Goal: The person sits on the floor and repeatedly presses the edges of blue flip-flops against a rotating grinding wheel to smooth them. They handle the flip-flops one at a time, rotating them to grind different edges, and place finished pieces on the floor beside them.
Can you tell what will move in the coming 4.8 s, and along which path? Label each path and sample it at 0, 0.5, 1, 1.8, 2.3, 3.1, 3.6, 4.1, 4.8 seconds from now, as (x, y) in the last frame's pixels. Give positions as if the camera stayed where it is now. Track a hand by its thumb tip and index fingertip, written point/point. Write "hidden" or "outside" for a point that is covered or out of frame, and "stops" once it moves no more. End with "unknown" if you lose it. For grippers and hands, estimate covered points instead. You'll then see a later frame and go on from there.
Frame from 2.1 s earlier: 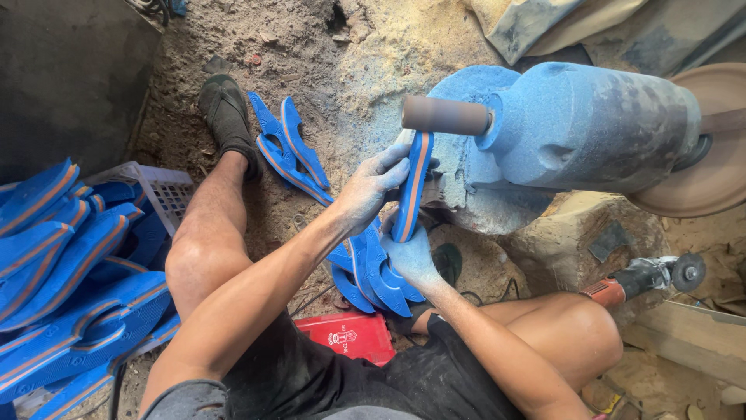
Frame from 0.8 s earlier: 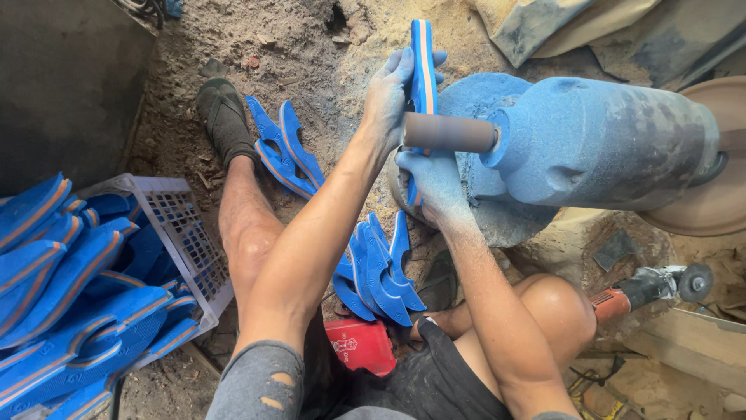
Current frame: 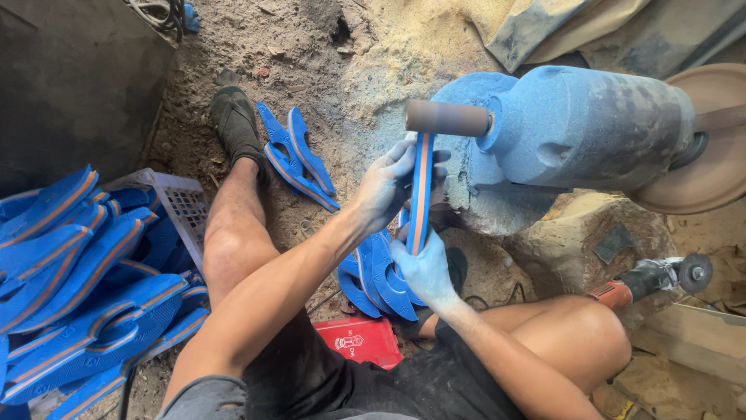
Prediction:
blue flip-flop sole piece with orange stripe: (421, 192) (421, 143) (425, 103) (416, 178) (414, 206) (412, 169) (407, 123) (412, 143) (410, 189)
left hand: (409, 148)/(428, 140) (408, 107)/(418, 100) (407, 84)/(421, 83) (404, 150)/(412, 141) (398, 188)/(400, 173) (395, 135)/(400, 127) (391, 91)/(396, 88) (393, 108)/(401, 100) (399, 168)/(406, 160)
right hand: (391, 242)/(400, 238) (402, 170)/(408, 164) (401, 154)/(409, 135) (400, 236)/(409, 221) (400, 271)/(406, 251) (395, 206)/(391, 203) (398, 149)/(399, 147) (390, 183)/(393, 180) (382, 239)/(377, 237)

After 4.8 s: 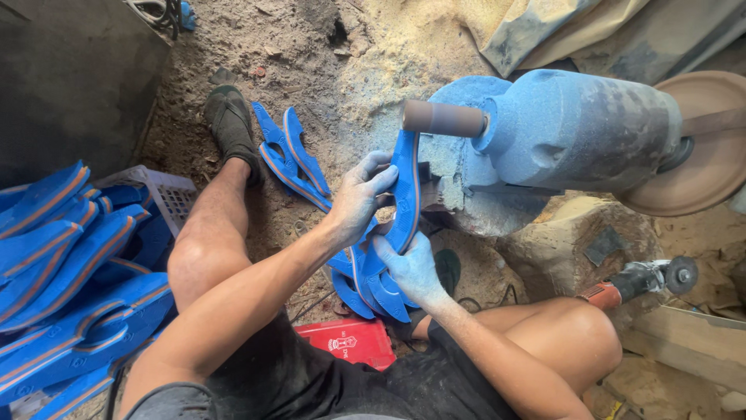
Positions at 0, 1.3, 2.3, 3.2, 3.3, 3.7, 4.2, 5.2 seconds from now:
blue flip-flop sole piece with orange stripe: (406, 190) (392, 262) stops
blue flip-flop sole piece with orange stripe: (290, 180) (286, 178) (419, 118) (438, 91) (438, 91) (434, 93) (427, 111) (431, 101)
left hand: (394, 170)/(401, 161) (307, 174)/(286, 177) (400, 139)/(410, 130) (413, 120)/(423, 113) (414, 118)/(424, 114) (411, 125)/(422, 124) (404, 142)/(419, 144) (409, 132)/(422, 128)
right hand: (376, 239)/(371, 237) (386, 298)/(399, 277) (395, 170)/(392, 171) (399, 163)/(402, 164) (398, 165)/(401, 165) (398, 170)/(401, 173) (394, 193)/(401, 194) (399, 180)/(401, 185)

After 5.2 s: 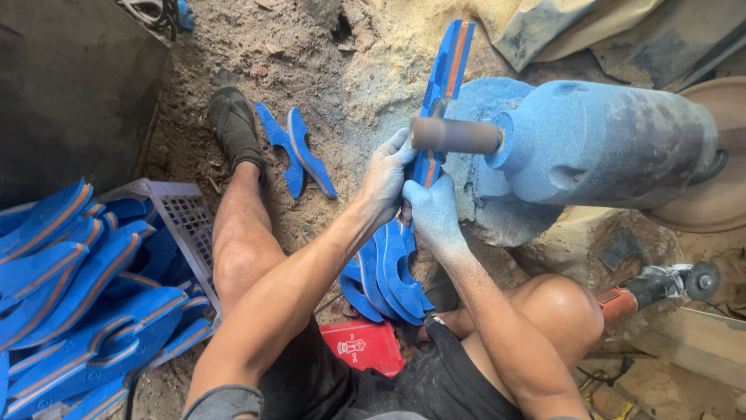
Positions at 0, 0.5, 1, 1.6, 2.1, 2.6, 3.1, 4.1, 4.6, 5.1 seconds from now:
blue flip-flop sole piece with orange stripe: (441, 103) (412, 134) (363, 187) (446, 81) (447, 77) (444, 79) (437, 100) (425, 108) (419, 130) (432, 101)
left hand: (417, 136)/(431, 131) (396, 145)/(401, 130) (367, 165)/(372, 169) (412, 119)/(428, 117) (416, 102)/(436, 107) (414, 108)/(425, 114) (411, 137)/(424, 135) (400, 138)/(418, 139) (392, 138)/(411, 130) (401, 101)/(418, 101)
right hand: (407, 186)/(409, 191) (403, 190)/(405, 182) (407, 183)/(417, 149) (401, 172)/(408, 157) (404, 171)/(406, 169) (405, 170)/(410, 169) (402, 193)/(405, 180) (408, 198)/(407, 193) (417, 197)/(406, 194) (395, 177)/(395, 174)

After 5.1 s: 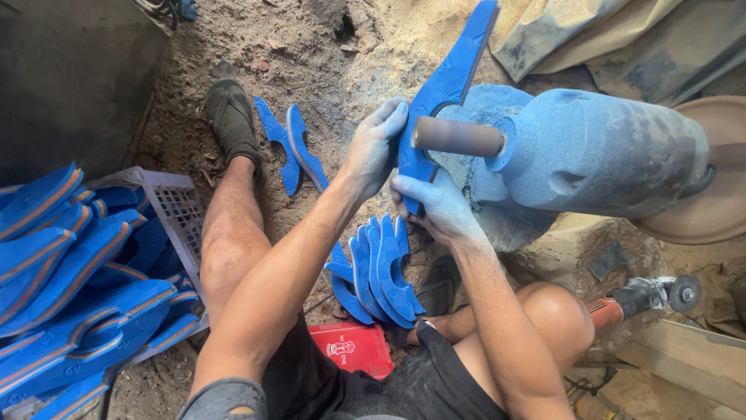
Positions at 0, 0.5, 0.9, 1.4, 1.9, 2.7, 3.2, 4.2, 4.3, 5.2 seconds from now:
blue flip-flop sole piece with orange stripe: (434, 105) (442, 84) (435, 100) (417, 105) (407, 89) (417, 106) (385, 131) (421, 165) (420, 161) (438, 98)
left hand: (403, 103)/(419, 104) (411, 78)/(431, 85) (403, 102)/(417, 106) (403, 133)/(417, 126) (403, 111)/(422, 100) (409, 127)/(426, 125) (379, 133)/(393, 122) (402, 155)/(418, 142) (404, 148)/(421, 141) (415, 92)/(431, 93)
right hand: (394, 179)/(393, 176) (386, 156)/(391, 157) (390, 179)/(391, 180) (395, 196)/(410, 177) (403, 177)/(420, 152) (391, 201)/(427, 167) (396, 203)/(413, 173) (422, 207)/(418, 211) (421, 205)/(417, 207) (385, 178)/(390, 173)

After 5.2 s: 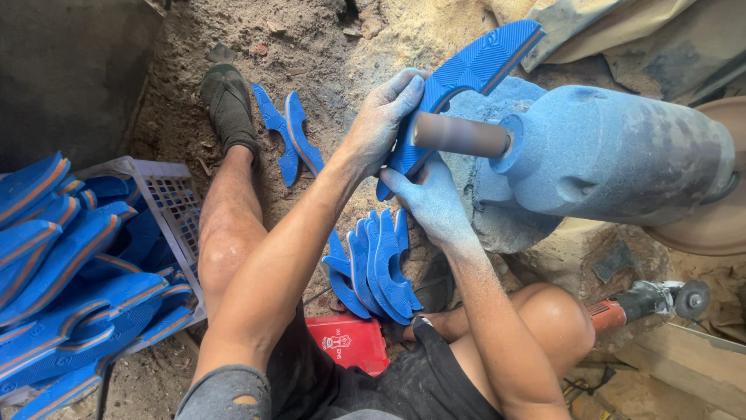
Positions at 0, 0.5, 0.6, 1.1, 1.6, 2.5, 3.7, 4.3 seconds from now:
blue flip-flop sole piece with orange stripe: (443, 89) (405, 124) (402, 122) (414, 136) (414, 95) (394, 128) (427, 130) (427, 124)
left hand: (419, 82)/(436, 83) (392, 117)/(407, 113) (395, 113)/(410, 105) (405, 125)/(426, 117) (408, 99)/(425, 87) (386, 117)/(396, 102) (414, 90)/(431, 96) (416, 82)/(436, 87)
right hand: (384, 173)/(391, 167) (382, 190)/(399, 164) (383, 193)/(402, 176) (388, 205)/(401, 194) (398, 182)/(412, 152) (385, 198)/(394, 176) (401, 177)/(409, 163) (402, 176)/(409, 165)

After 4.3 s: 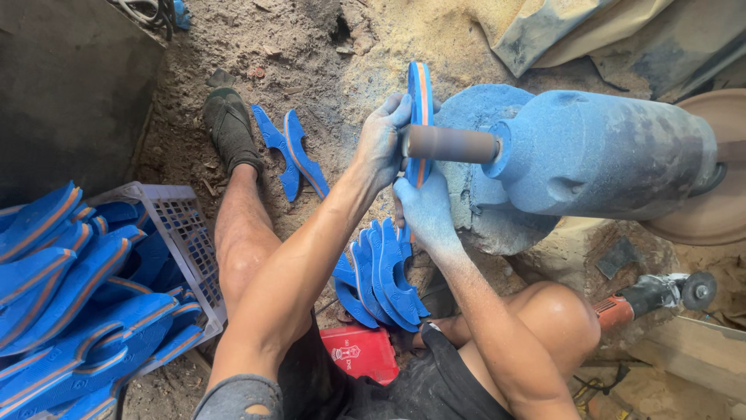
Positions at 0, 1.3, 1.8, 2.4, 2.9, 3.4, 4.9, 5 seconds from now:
blue flip-flop sole piece with orange stripe: (420, 134) (418, 202) (414, 194) (415, 195) (415, 196) (422, 151) (428, 214) (425, 214)
left hand: (407, 95)/(426, 99) (410, 185)/(424, 172) (407, 171)/(422, 160) (409, 174)/(423, 158) (408, 161)/(424, 153) (407, 102)/(423, 104) (420, 200)/(440, 191) (418, 199)/(437, 188)
right hand: (399, 185)/(405, 174) (392, 243)/(393, 238) (378, 228)/(384, 227) (379, 229)/(383, 231) (383, 233)/(387, 234) (398, 201)/(405, 182) (394, 248)/(399, 238) (387, 253)/(401, 237)

